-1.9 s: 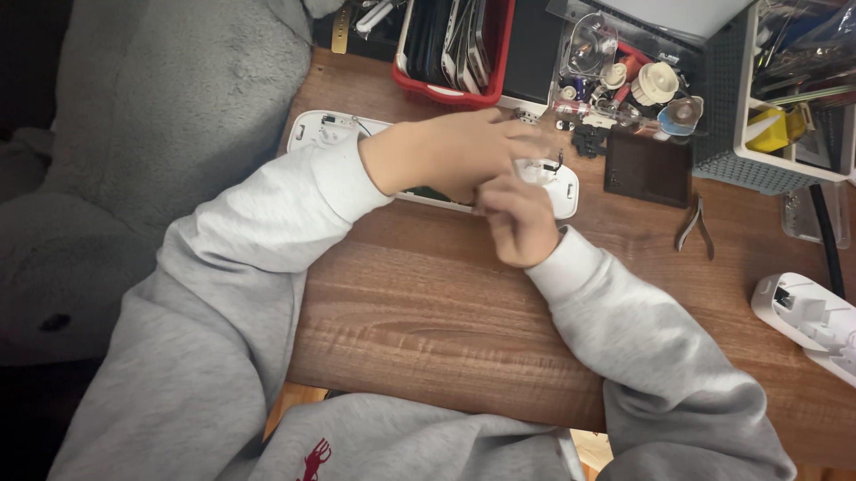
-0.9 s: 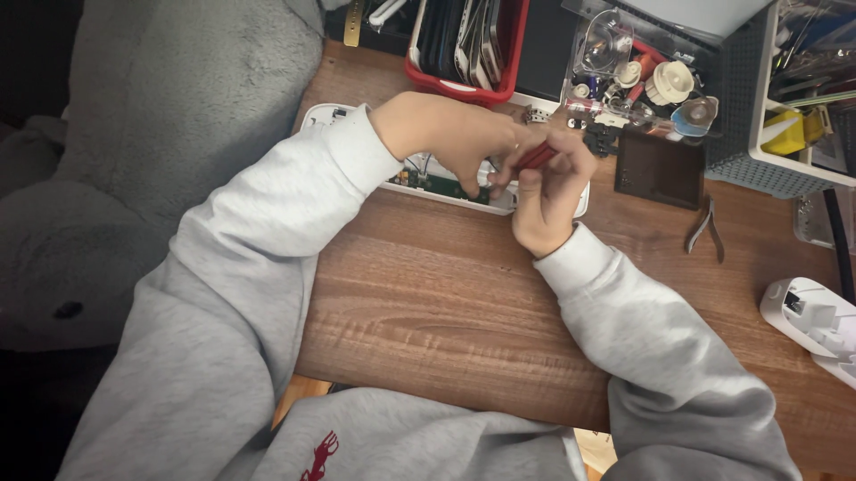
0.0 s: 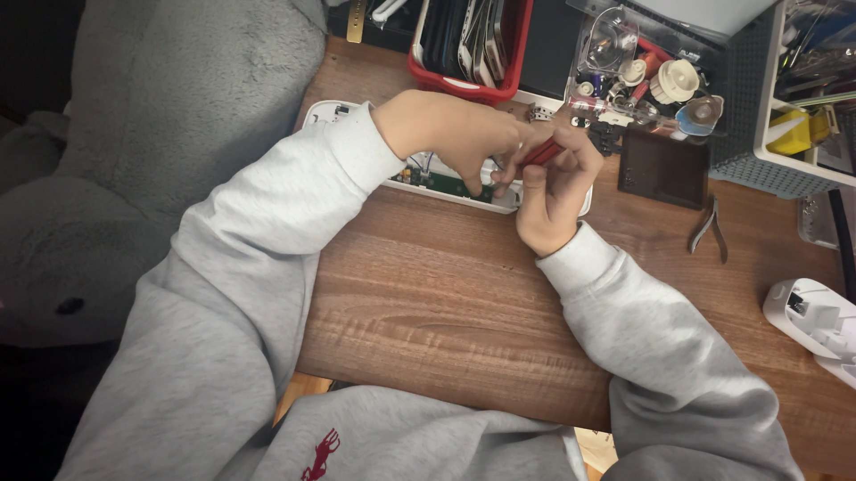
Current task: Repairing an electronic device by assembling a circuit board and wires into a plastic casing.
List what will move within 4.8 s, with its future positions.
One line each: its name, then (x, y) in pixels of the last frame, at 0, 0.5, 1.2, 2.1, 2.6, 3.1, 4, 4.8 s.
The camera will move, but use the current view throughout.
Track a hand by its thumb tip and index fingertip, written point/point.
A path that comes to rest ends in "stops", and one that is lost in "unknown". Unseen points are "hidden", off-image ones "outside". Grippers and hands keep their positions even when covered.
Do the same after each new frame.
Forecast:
red-handled screwdriver: (535, 156) (534, 156) (533, 159) (525, 167) (521, 167) (510, 184) (498, 179) (464, 198)
left hand: (471, 207)/(491, 186) (474, 205)/(496, 181) (473, 210)/(500, 180) (476, 198)/(491, 181) (476, 201)/(498, 181) (477, 179)/(492, 168) (482, 172)/(488, 157) (489, 156)/(484, 151)
right hand: (534, 170)/(561, 129) (538, 170)/(562, 128) (535, 174)/(559, 133) (530, 178)/(547, 145) (516, 175)/(540, 138) (512, 193)/(521, 167) (485, 185)/(502, 155) (453, 204)/(438, 203)

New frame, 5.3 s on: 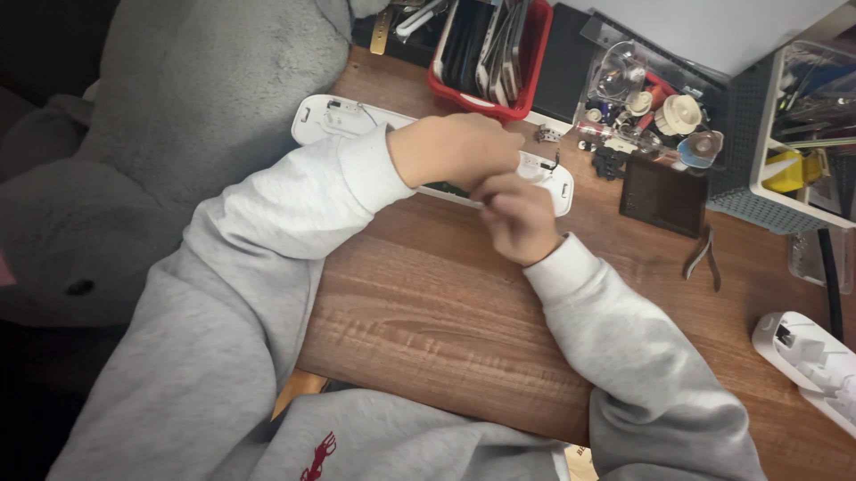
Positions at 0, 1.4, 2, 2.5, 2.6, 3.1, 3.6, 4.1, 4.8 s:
red-handled screwdriver: (490, 202) (512, 176) (504, 203) (492, 202) (493, 201) (497, 194) (500, 187) (522, 171) (516, 173)
left hand: (498, 172)/(496, 170) (458, 183)/(488, 173) (492, 189)/(493, 175) (482, 178)/(492, 175) (483, 177)/(492, 174) (466, 177)/(491, 170) (466, 182)/(495, 169) (482, 176)/(485, 168) (468, 177)/(491, 174)
right hand: (482, 211)/(485, 210) (498, 187)/(526, 159) (486, 214)/(508, 202) (479, 205)/(488, 204) (479, 205)/(486, 205) (479, 194)/(504, 180) (483, 188)/(493, 169) (519, 178)/(549, 155) (514, 179)/(538, 160)

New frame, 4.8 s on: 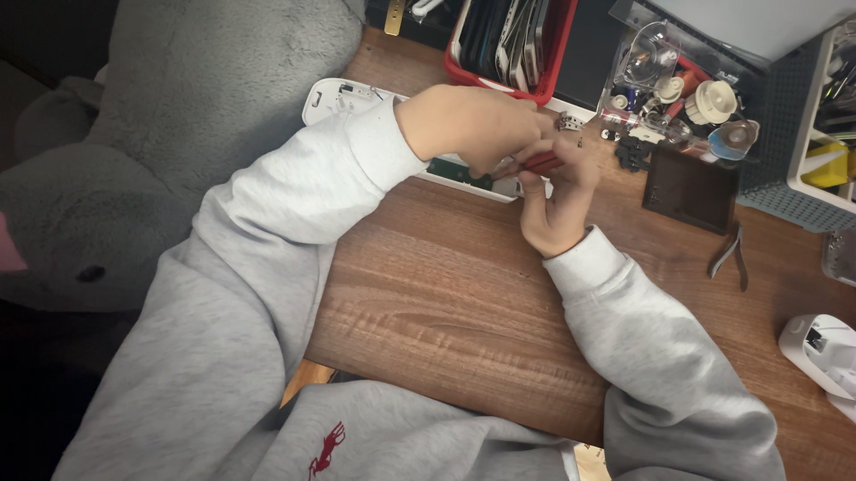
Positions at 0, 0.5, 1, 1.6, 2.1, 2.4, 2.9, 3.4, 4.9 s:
red-handled screwdriver: (534, 163) (526, 173) (537, 179) (569, 163) (573, 161) (566, 164) (558, 165) (560, 160) (565, 155)
left hand: (482, 166)/(506, 163) (508, 176)/(524, 166) (500, 171)/(507, 167) (496, 179)/(508, 177) (491, 177)/(508, 175) (489, 182)/(509, 176) (493, 183)/(489, 186) (492, 174)/(487, 175) (475, 178)/(494, 184)
right hand: (531, 169)/(559, 149) (506, 177)/(536, 146) (531, 184)/(544, 170) (580, 171)/(614, 136) (582, 167)/(611, 128) (575, 170)/(601, 130) (565, 168)/(588, 132) (566, 162)/(587, 132) (568, 159)/(596, 121)

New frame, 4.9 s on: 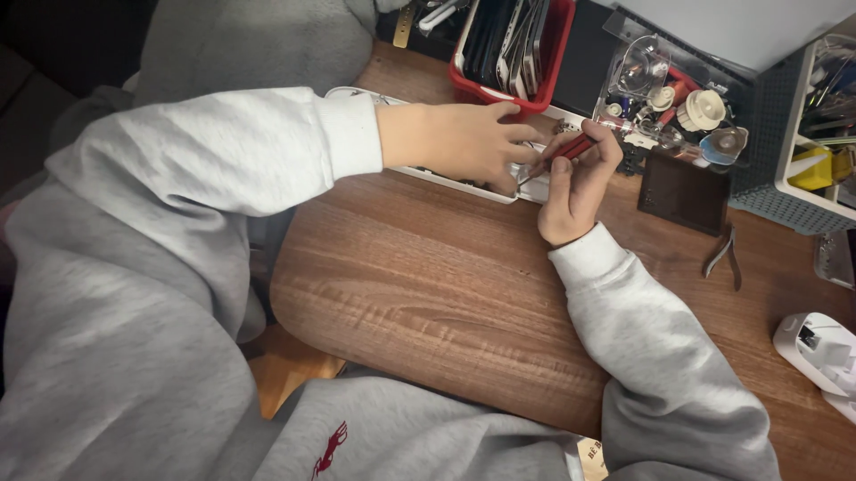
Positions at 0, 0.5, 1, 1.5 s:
red-handled screwdriver: (562, 155) (563, 154) (551, 154) (539, 157)
right hand: (565, 158)/(590, 123) (566, 160)/(591, 124) (552, 159)/(585, 125) (539, 165)/(574, 129)

